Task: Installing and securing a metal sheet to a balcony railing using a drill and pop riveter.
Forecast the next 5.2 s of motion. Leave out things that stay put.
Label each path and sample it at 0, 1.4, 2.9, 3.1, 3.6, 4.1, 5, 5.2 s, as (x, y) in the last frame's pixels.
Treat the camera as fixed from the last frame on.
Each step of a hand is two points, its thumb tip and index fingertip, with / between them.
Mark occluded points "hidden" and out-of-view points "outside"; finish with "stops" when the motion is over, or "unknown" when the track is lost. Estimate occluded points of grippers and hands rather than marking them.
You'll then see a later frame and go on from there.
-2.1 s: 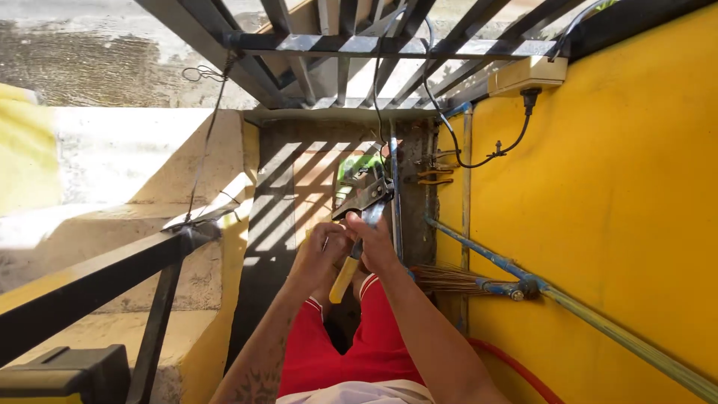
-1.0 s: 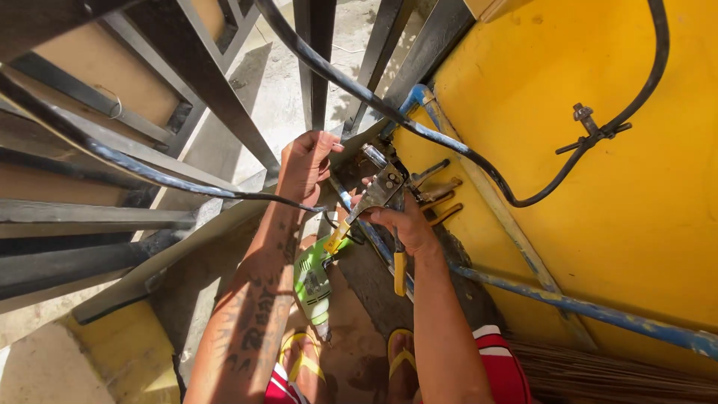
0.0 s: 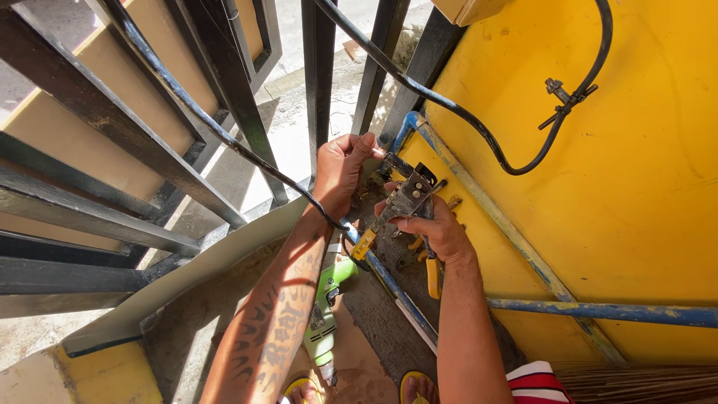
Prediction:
pop riveter with yellow handles: (406, 206) (349, 214) (351, 205) (351, 204) (359, 203) (354, 203) (360, 206) (351, 200)
left hand: (372, 136)/(375, 151) (325, 271)/(319, 211) (346, 258)/(312, 218) (330, 242)/(312, 212) (329, 210)/(313, 221) (354, 244)/(313, 214) (345, 219)/(319, 221) (337, 229)/(314, 214)
right hand: (403, 225)/(389, 189) (369, 193)/(359, 192) (367, 183)/(354, 190) (372, 181)/(358, 189) (385, 181)/(367, 187) (368, 183)/(351, 188) (382, 192)/(353, 195) (375, 179)/(348, 184)

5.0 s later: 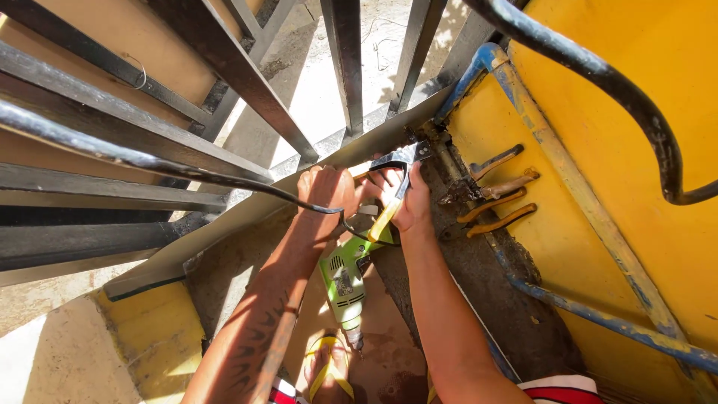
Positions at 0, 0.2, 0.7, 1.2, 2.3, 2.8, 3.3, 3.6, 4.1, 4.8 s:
pop riveter with yellow handles: (389, 176) (380, 169) (396, 184) (477, 187) (457, 202) (461, 198) (478, 196) (473, 203) (470, 199) (466, 195)
left hand: (372, 191)/(343, 191) (362, 201)/(338, 184) (372, 199)/(349, 182) (338, 185)/(350, 184) (383, 145)/(390, 156) (396, 156)/(409, 168) (411, 158)/(426, 179) (405, 151)/(420, 169) (402, 148)/(407, 168) (404, 147)/(410, 164)
right hand: (415, 160)/(383, 162) (409, 146)/(378, 149) (413, 149)/(401, 156) (450, 187)/(458, 199) (453, 220)/(462, 209) (464, 224)/(487, 215) (479, 212)/(505, 211) (484, 207)/(510, 214) (484, 205)/(506, 217) (467, 211)/(480, 189)

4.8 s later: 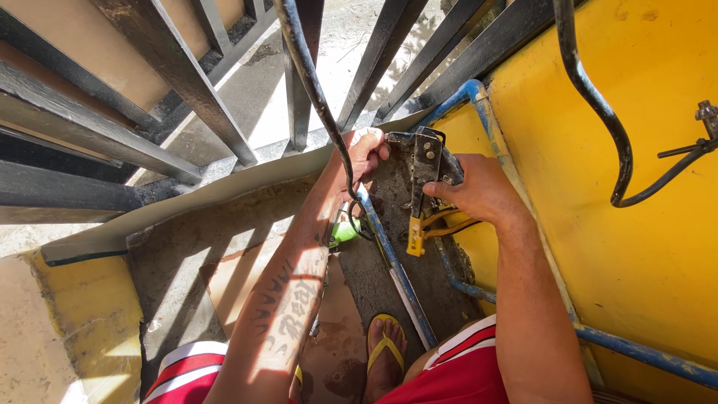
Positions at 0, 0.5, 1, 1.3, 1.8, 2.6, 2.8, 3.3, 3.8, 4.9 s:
pop riveter with yellow handles: (426, 180) (431, 176) (425, 178) (417, 177) (415, 174) (415, 170) (414, 169) (414, 149) (409, 109) (402, 98)
bunch of small metal pop rivets: hidden hidden (369, 139) (352, 137) hidden hidden hidden hidden hidden hidden
left hand: (378, 133)/(381, 149) (389, 130)/(393, 131) (373, 123)/(380, 107) (347, 111)/(357, 108) (365, 117)/(372, 115) (370, 111)/(366, 108) (371, 111)/(367, 109) (364, 122)/(369, 121) (423, 110)/(413, 131) (161, 216)/(169, 236)
right hand: (426, 193)/(438, 177) (428, 182)/(440, 177) (430, 183)/(435, 181) (419, 187)/(426, 177) (416, 189)/(424, 178) (426, 178)/(427, 176) (425, 178)/(429, 178) (425, 150)/(432, 157) (412, 89)/(389, 95) (434, 82)/(380, 98)

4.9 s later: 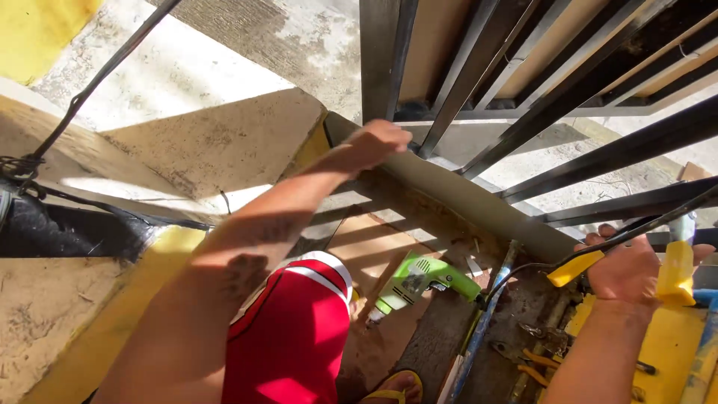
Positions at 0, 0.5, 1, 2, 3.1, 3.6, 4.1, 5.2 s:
pop riveter with yellow handles: (656, 238) (602, 250) (614, 303) (389, 263) (402, 287) stops
green corded electric drill: (415, 283) (415, 283) (415, 283) (419, 281) (503, 256) (419, 243) (461, 297) (488, 304)
left hand: (408, 136)/(395, 151) (223, 147)/(221, 131) (452, 211)/(456, 203) (400, 255)/(400, 238) (420, 228)/(453, 254) (383, 203)/(416, 216) (494, 261)/(473, 271) (485, 195)/(491, 193)
right hand: (706, 256)/(623, 220) (622, 238)/(607, 213) (622, 318)/(611, 275) (442, 288)/(446, 263) (530, 301)/(554, 288) outside (481, 320)/(461, 301) (497, 323)/(487, 299)

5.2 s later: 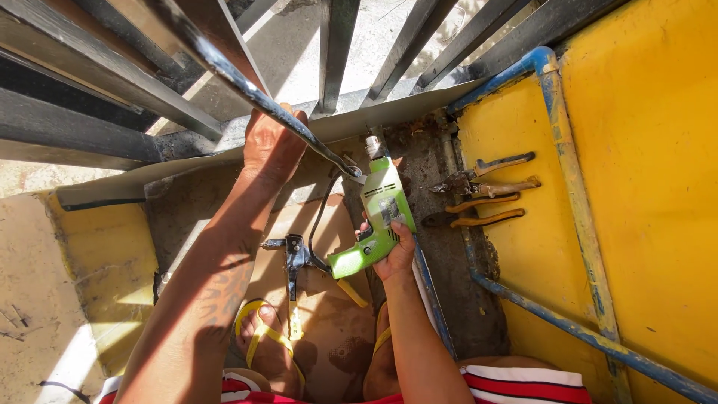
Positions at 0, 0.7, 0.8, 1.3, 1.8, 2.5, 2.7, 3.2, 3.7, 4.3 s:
left hand: (294, 128)/(294, 123) (292, 122)/(294, 117) (291, 122)/(292, 120) (294, 127)/(294, 124) (301, 129)/(296, 122) (310, 118)/(306, 119) (311, 121)/(308, 120) (310, 106)/(313, 91) (314, 114)/(327, 76) (312, 110)/(322, 85)
right hand: (396, 223)/(378, 206) (382, 228)/(364, 212) (384, 227)/(367, 211) (380, 223)/(364, 208) (375, 222)/(360, 209) (392, 224)/(374, 208) (390, 220)/(374, 206) (392, 215)/(369, 203) (392, 213)/(373, 202) (385, 214)/(369, 199)

